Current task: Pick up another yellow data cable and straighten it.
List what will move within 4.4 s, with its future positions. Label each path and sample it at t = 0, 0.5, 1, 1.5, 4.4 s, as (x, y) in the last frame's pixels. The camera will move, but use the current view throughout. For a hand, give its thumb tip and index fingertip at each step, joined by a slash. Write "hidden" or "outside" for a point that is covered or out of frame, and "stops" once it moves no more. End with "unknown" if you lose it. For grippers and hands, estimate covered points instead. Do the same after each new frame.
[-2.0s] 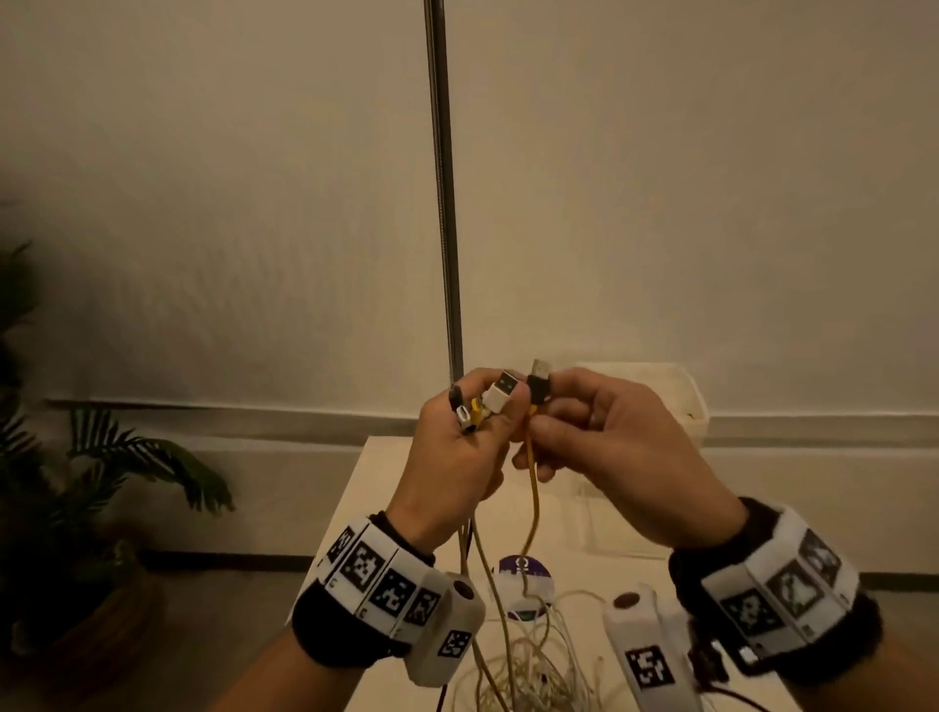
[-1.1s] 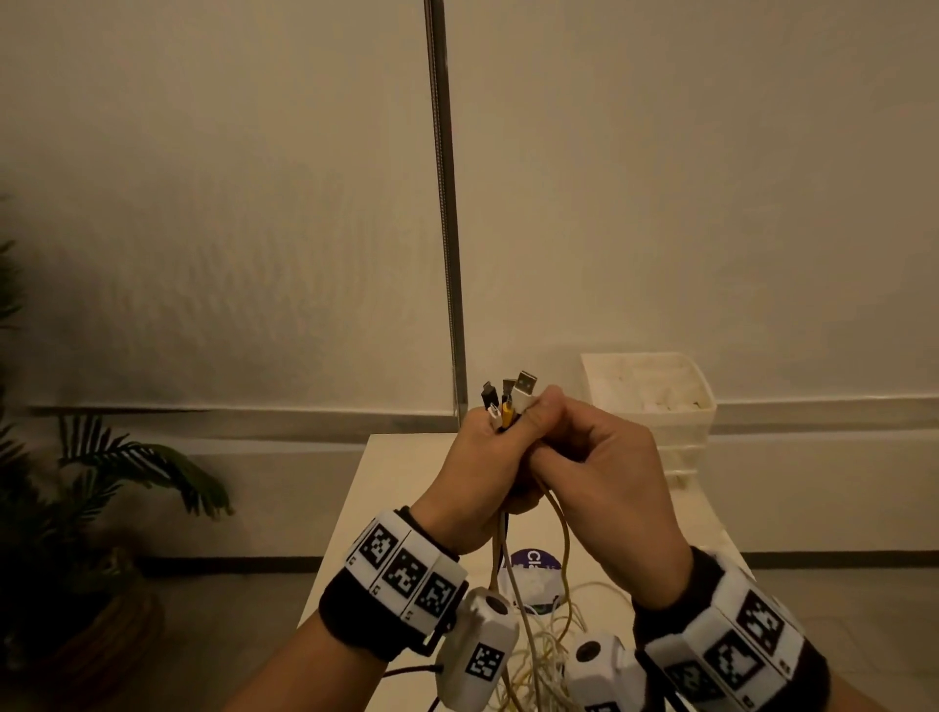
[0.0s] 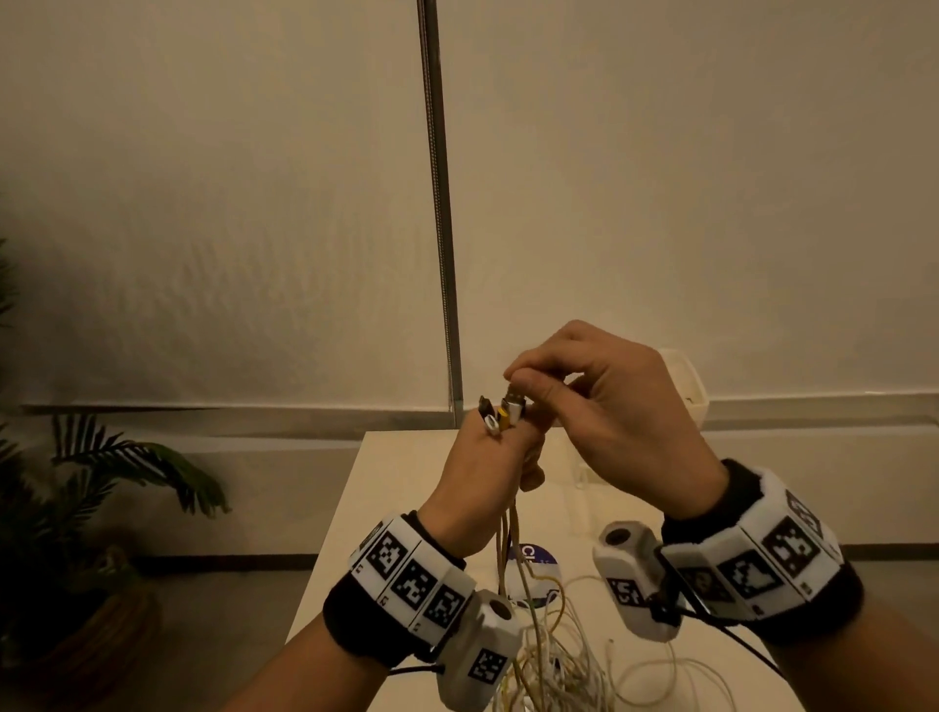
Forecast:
bundle of data cables: (502, 414) (425, 370) (417, 377) (318, 394) (488, 598)
yellow data cable: (515, 536) (483, 491) (459, 509) (470, 490) outside
left hand: (547, 408)/(532, 445) (467, 335)/(450, 405) (464, 351)/(436, 415) (346, 400)/(342, 427) (571, 585)/(589, 616)
right hand: (522, 374)/(504, 361) (471, 505)/(473, 496) (481, 517)/(473, 536) (580, 502)/(591, 535) outside

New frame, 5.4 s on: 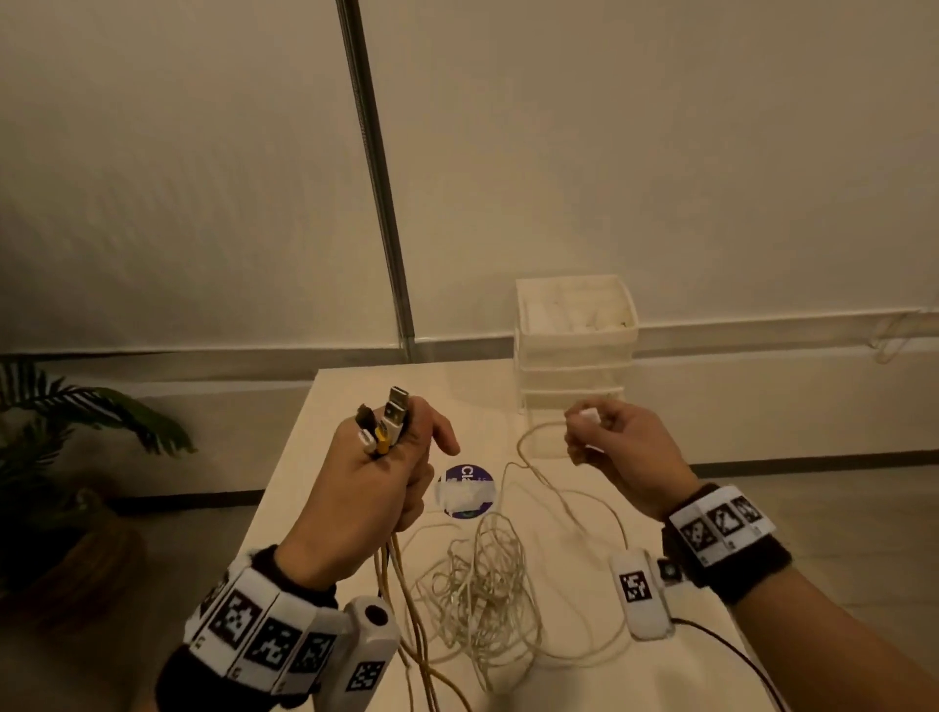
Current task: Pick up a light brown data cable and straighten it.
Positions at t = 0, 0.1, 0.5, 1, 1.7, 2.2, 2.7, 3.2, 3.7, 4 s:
bundle of data cables: (381, 430) (396, 407) (374, 349) (316, 326) (322, 314) (344, 323) (297, 300) (379, 384) (263, 281) (256, 291)
light brown data cable: (565, 492) (563, 459) (393, 434) (335, 419) (319, 380) (354, 401) (342, 352) (450, 488) (370, 379) (399, 373)
tangled pile of pale cables: (478, 590) (478, 590) (478, 590) (478, 590) (478, 590) (478, 590) (478, 590) (478, 590) (459, 587) (482, 587)
left hand: (428, 403)/(448, 451) (438, 388)/(468, 414) (409, 334)/(433, 345) (345, 291)/(419, 290) (364, 290)/(425, 286) (408, 300)/(442, 303) (329, 255)/(382, 315) (396, 367)/(432, 359) (301, 266)/(312, 310) (273, 284)/(266, 228)
right hand: (570, 426)/(568, 423) (552, 393)/(545, 385) (439, 327)/(433, 318) (357, 340)/(366, 344) (374, 309)/(363, 317) (383, 352)/(362, 315) (396, 385)/(406, 378) (434, 405)/(448, 442) (457, 446)/(456, 475) (482, 461)/(477, 489)

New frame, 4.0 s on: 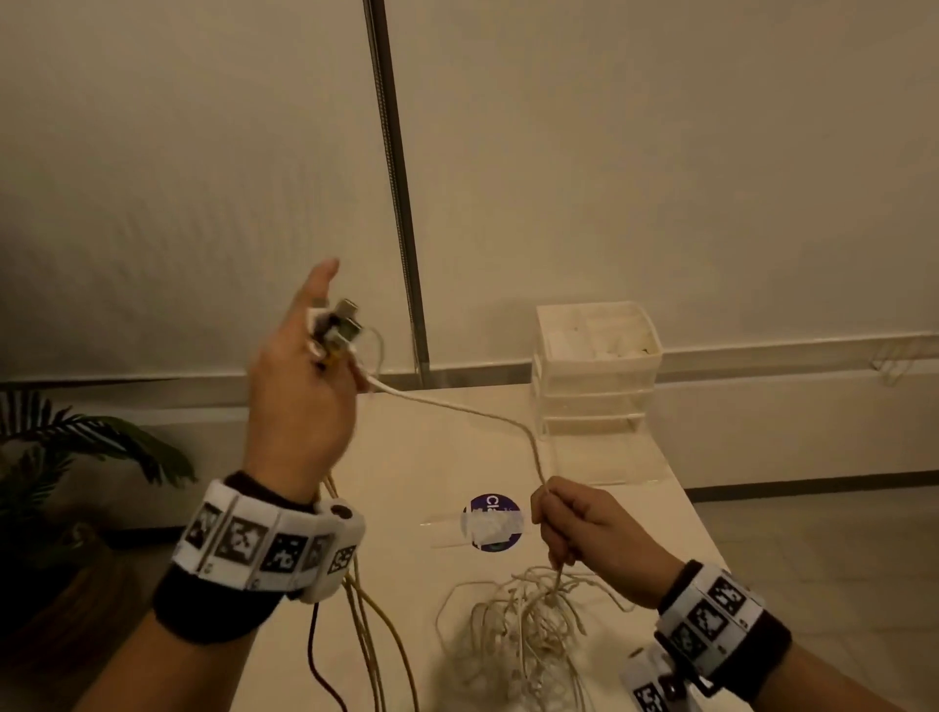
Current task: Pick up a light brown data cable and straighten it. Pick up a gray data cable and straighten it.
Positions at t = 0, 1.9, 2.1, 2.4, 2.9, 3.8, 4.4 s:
bundle of data cables: (333, 330) (286, 618) (335, 642) (369, 632) (356, 619) (320, 565) (382, 385)
light brown data cable: (491, 417) outside (445, 696) (534, 711) (533, 641) (474, 628) (423, 545)
gray data cable: hidden hidden hidden (592, 557) (592, 557) (554, 565) (498, 444)
left hand: (351, 324)/(344, 268) (367, 576)/(415, 571) (413, 609)/(429, 592) (452, 594)/(419, 618) (417, 560)/(408, 618) (382, 522)/(368, 572) (415, 367)/(446, 383)

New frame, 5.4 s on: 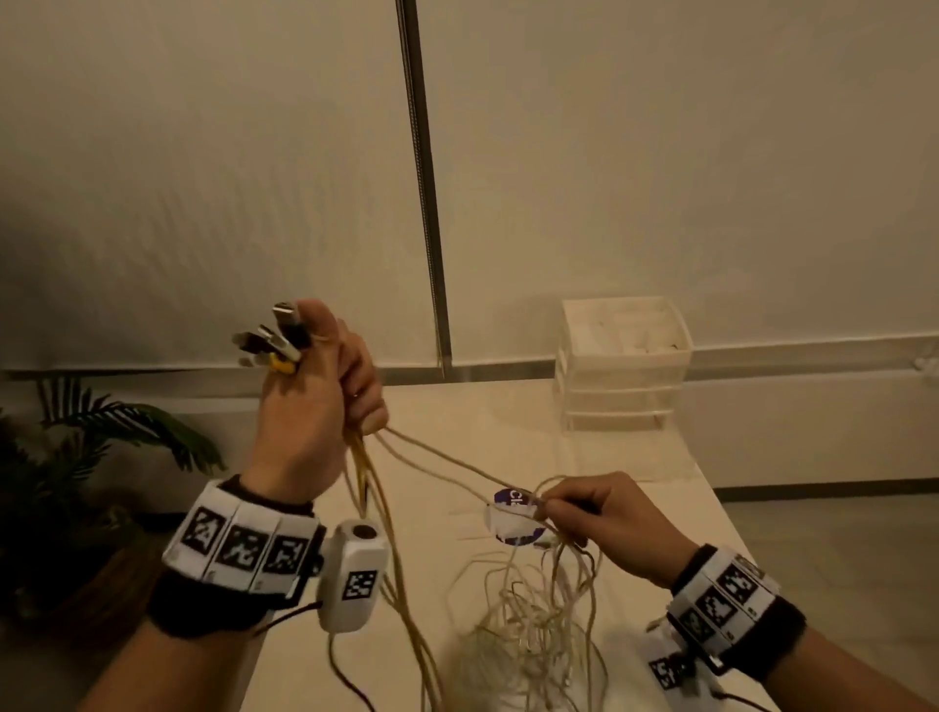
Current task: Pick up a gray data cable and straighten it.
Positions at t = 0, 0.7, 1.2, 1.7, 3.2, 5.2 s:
bundle of data cables: (277, 346) (414, 395) (514, 414) (519, 450) (401, 295) (394, 292)
light brown data cable: (448, 482) (480, 541) (519, 556) (541, 538) (523, 493) (488, 502)
gray data cable: (469, 467) (496, 494) (597, 518) (599, 537) (517, 415) (490, 431)
tangled pile of pale cables: (536, 624) (560, 621) (564, 643) (564, 643) (580, 611) (576, 628)
left hand: (312, 298)/(339, 372) (469, 386)/(456, 423) (513, 420)/(515, 422) (482, 440)/(534, 359) (421, 284)/(441, 297) (417, 274)/(446, 297)
right hand: (545, 505)/(534, 522) (561, 455)/(557, 481) (561, 430)/(549, 455) (563, 458)/(560, 493) (567, 514)/(567, 534) (506, 501)/(508, 406)

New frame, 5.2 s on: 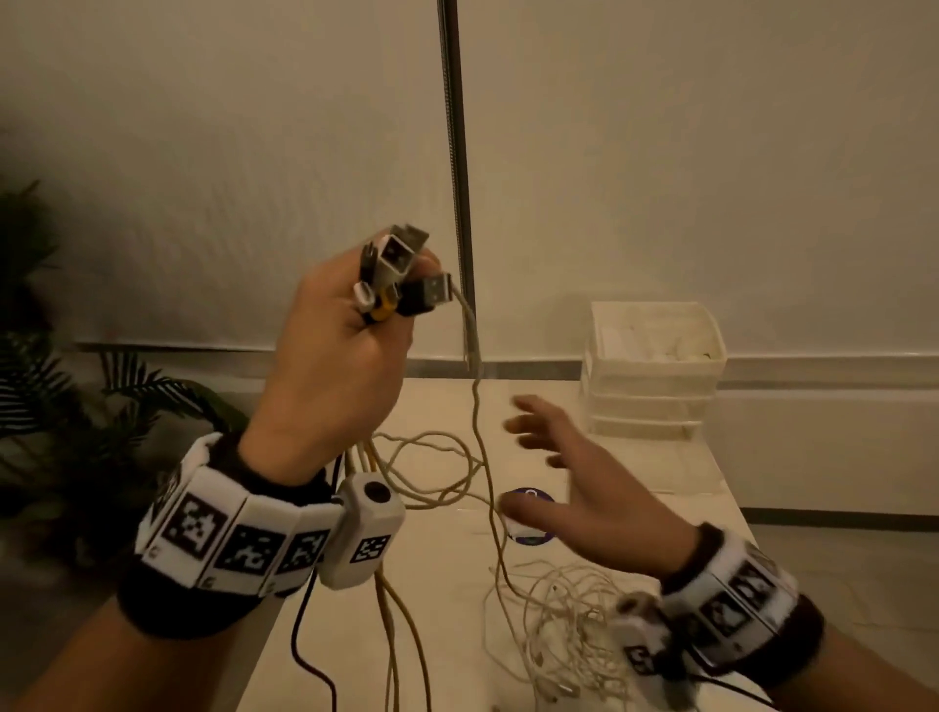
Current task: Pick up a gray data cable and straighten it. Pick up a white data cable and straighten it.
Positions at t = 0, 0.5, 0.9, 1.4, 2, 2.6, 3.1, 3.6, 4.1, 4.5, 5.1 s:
bundle of data cables: (392, 285) hidden hidden hidden (267, 557) (487, 418) (517, 412) (297, 328) (543, 482) (356, 296) (458, 404)
gray data cable: (477, 426) hidden hidden hidden outside (514, 654) outside (473, 524) (472, 528) (471, 532) (440, 630)
white data cable: hidden outside outside outside (506, 710) (575, 593) (605, 612) (505, 493) (592, 555) (499, 413) (539, 296)

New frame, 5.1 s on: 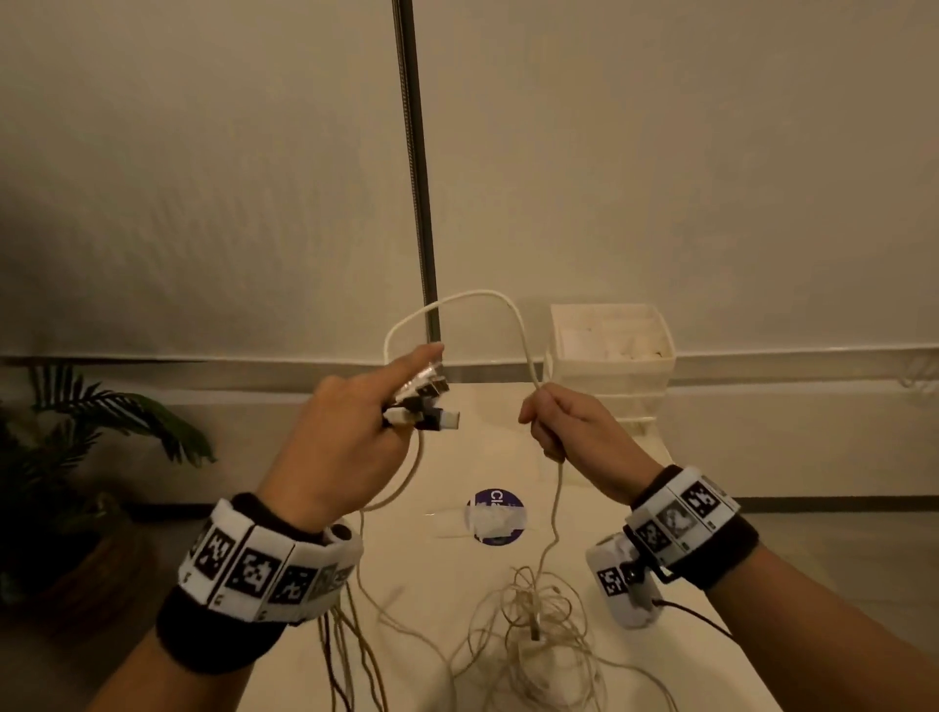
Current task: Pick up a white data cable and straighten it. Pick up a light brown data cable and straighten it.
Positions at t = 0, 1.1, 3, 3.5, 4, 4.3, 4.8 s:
bundle of data cables: (418, 404) (313, 329) hidden (216, 659) (310, 526) (331, 501) (433, 441)
gray data cable: (403, 628) (410, 518) hidden hidden hidden hidden hidden
white data cable: (491, 294) (432, 404) hidden outside hidden hidden hidden
light brown data cable: hidden hidden outside outside outside (512, 700) (531, 564)
tangled pile of pale cables: (538, 639) (535, 631) (537, 620) stops
left hand: (404, 399)/(451, 337) (296, 329)/(320, 337) unknown
right hand: (536, 396)/(524, 426) (529, 495)/(526, 509) unknown

